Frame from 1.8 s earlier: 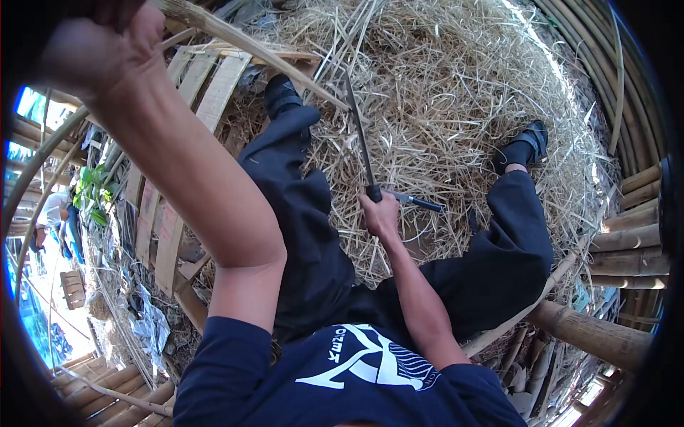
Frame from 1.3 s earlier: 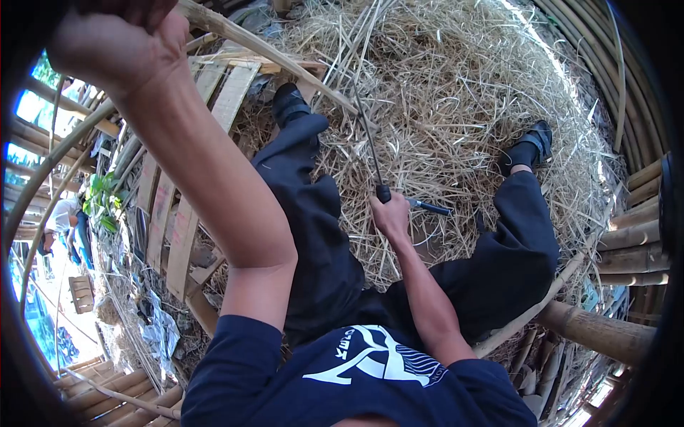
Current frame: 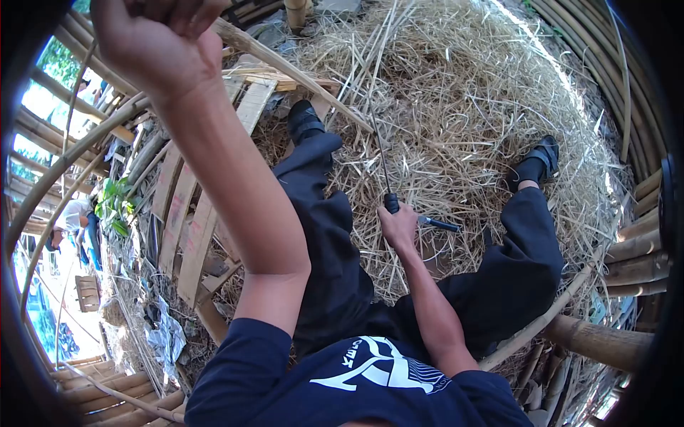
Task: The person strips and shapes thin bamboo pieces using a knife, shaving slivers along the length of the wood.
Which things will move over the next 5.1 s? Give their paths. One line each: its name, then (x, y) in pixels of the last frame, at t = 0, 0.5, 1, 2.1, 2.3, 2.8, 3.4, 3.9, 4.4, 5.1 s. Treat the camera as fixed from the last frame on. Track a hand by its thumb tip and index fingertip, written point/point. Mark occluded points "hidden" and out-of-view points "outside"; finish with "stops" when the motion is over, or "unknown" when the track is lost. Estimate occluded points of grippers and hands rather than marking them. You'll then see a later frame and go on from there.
thin bamboo strip: (283, 66) (276, 56) (268, 21) (342, 12) (337, 10) (329, 16) (311, 54) (304, 52) (306, 56) (304, 60)
machete with curved black handle: (385, 171) (387, 174) (369, 134) (391, 130) (400, 168) (378, 140) (388, 171) (383, 171) (382, 173) (390, 177)
right hand: (384, 208)/(391, 217) (385, 208)/(392, 219) (375, 207)/(386, 214) (389, 211)/(397, 222) (397, 218)/(403, 229) (373, 212)/(381, 222) (384, 217)/(388, 224) stops

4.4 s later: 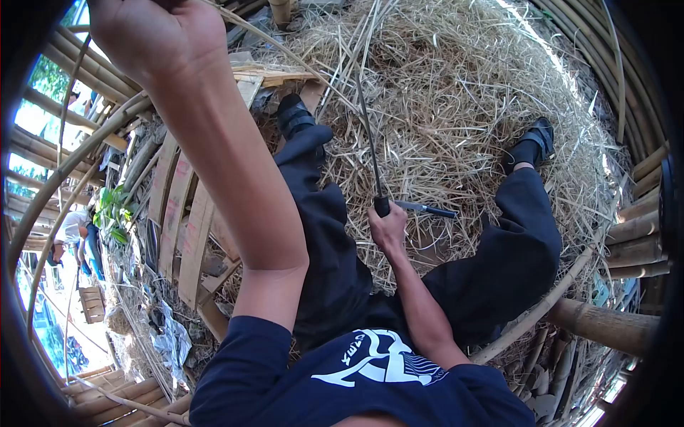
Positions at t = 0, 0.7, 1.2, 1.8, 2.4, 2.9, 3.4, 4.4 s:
thin bamboo strip: (280, 48) (280, 53) (280, 55) (274, 54) (266, 67) (188, 116) (183, 108) (197, 119)
machete with curved black handle: (374, 162) (382, 166) (373, 163) (381, 164) (396, 184) (385, 174) (409, 137) (440, 100)
right hand: (373, 207)/(379, 215) (377, 206)/(381, 214) (373, 206)/(379, 212) (381, 205)/(387, 213) (388, 211)/(393, 217) (383, 209)/(390, 215) (387, 187)/(391, 199) (436, 134)/(445, 142)

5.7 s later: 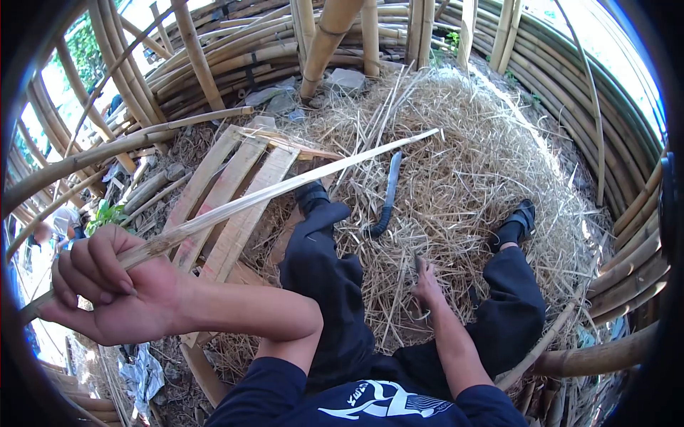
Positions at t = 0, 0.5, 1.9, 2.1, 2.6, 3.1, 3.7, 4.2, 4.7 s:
thin bamboo strip: (251, 200) (249, 206) (384, 204) (413, 211) (390, 217) (406, 195) (403, 197) (406, 205) (396, 216)
small knife with straight black handle: (420, 278) (430, 258) (502, 177) (514, 185) (500, 209) (483, 214) (460, 212) (455, 216) (473, 205)
left hand: (44, 309)/(79, 310) (47, 296)/(77, 299) (326, 240)/(322, 223) (360, 246)/(354, 236) (382, 262)/(386, 266) (393, 231)/(397, 237) (390, 231)/(398, 227) (393, 240)/(401, 231) (384, 243)/(396, 244)
right hand: (416, 289)/(419, 261) (425, 254)/(428, 254) (477, 148)/(476, 160) (479, 152)/(478, 166) (443, 202)/(445, 210) (423, 218)/(436, 219) (417, 218)/(422, 217) (417, 222)/(420, 223) (429, 209)/(434, 220)

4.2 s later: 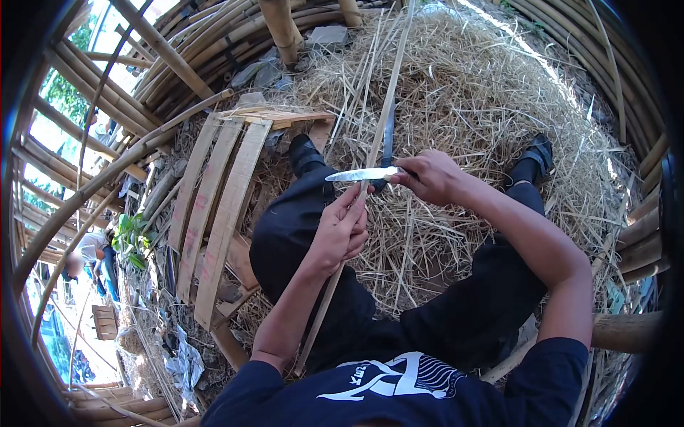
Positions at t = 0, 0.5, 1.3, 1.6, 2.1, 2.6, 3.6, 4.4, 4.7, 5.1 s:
thin bamboo strip: (373, 158) (365, 173) (381, 216) (373, 226) (384, 209) (410, 236) (380, 185) (373, 122) (376, 128) (383, 133)
small knife with straight black handle: (391, 172) (403, 154) (454, 114) (449, 141) (417, 160) (469, 142) (505, 136) (401, 126) (397, 149) (408, 146)
left hand: (362, 200)/(374, 189) (354, 205)/(371, 203) (348, 264)/(364, 262) (344, 272)/(361, 273) (355, 273)/(370, 274) (360, 307)/(372, 311) (349, 245)/(358, 232) (369, 145)/(373, 129) (374, 153)/(383, 151) (380, 161)/(385, 145)
right hand: (394, 175)/(403, 175) (405, 158)/(419, 169) (454, 121)/(469, 135) (439, 135)/(451, 157) (420, 166)/(435, 167) (470, 145)/(480, 146) (502, 140)/(512, 148) (409, 134)/(418, 135) (401, 156)/(406, 153) (410, 149)/(423, 143)

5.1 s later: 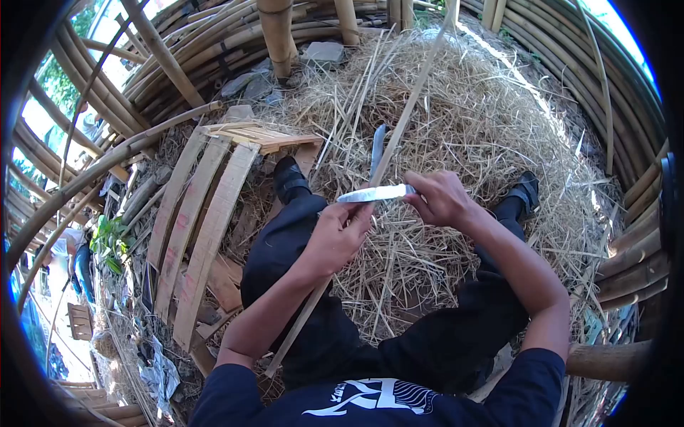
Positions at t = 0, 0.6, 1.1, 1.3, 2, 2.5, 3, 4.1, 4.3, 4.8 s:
thin bamboo strip: (377, 179) (379, 199) (385, 213) (376, 200) (367, 213) (360, 214) (352, 230) (386, 238) (384, 235) (365, 221)
small knife with straight black handle: (400, 191) (463, 137) (426, 158) (397, 190) (381, 219) (517, 143) (385, 217) (460, 150) (452, 156) (380, 232)
left hand: (372, 210)/(378, 191) (368, 237)/(376, 219) (382, 232)/(393, 221) (373, 228)/(383, 221) (364, 233)/(372, 233) (358, 237)/(372, 230) (345, 228)/(360, 226) (365, 265)/(375, 273) (375, 268)/(378, 269) (356, 252)/(353, 255)
right hand: (402, 196)/(415, 189) (454, 135)/(449, 160) (401, 168)/(412, 181) (379, 194)/(396, 197) (386, 225)/(399, 218) (515, 127)/(508, 141) (388, 225)/(396, 225) (462, 154)/(468, 171) (452, 161)/(459, 176) (382, 240)/(400, 243)

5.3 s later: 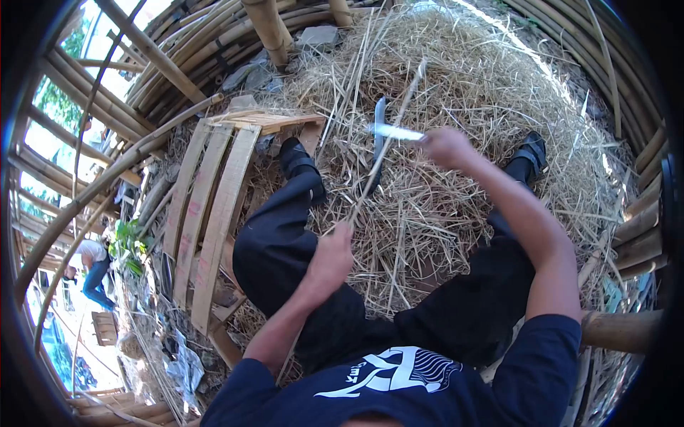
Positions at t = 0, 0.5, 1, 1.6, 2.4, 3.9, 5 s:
thin bamboo strip: (355, 213) (373, 237) (371, 239) (360, 269) (381, 245) (342, 178) (355, 205)
small knife with straight black handle: (415, 136) (438, 159) (451, 133) (531, 121) (456, 94) (453, 120) (389, 178)
left hand: (348, 235)/(346, 238) (355, 273)/(355, 277) (351, 284)/(349, 286) (317, 338)/(316, 340) (343, 307)/(347, 302) (345, 174)/(356, 174) (362, 193)/(372, 199)
right hand: (417, 140)/(428, 154) (436, 162)/(450, 176) (453, 138)/(463, 139) (531, 126)/(536, 133) (433, 93)/(441, 112) (444, 130)/(459, 152) (398, 180)/(409, 176)

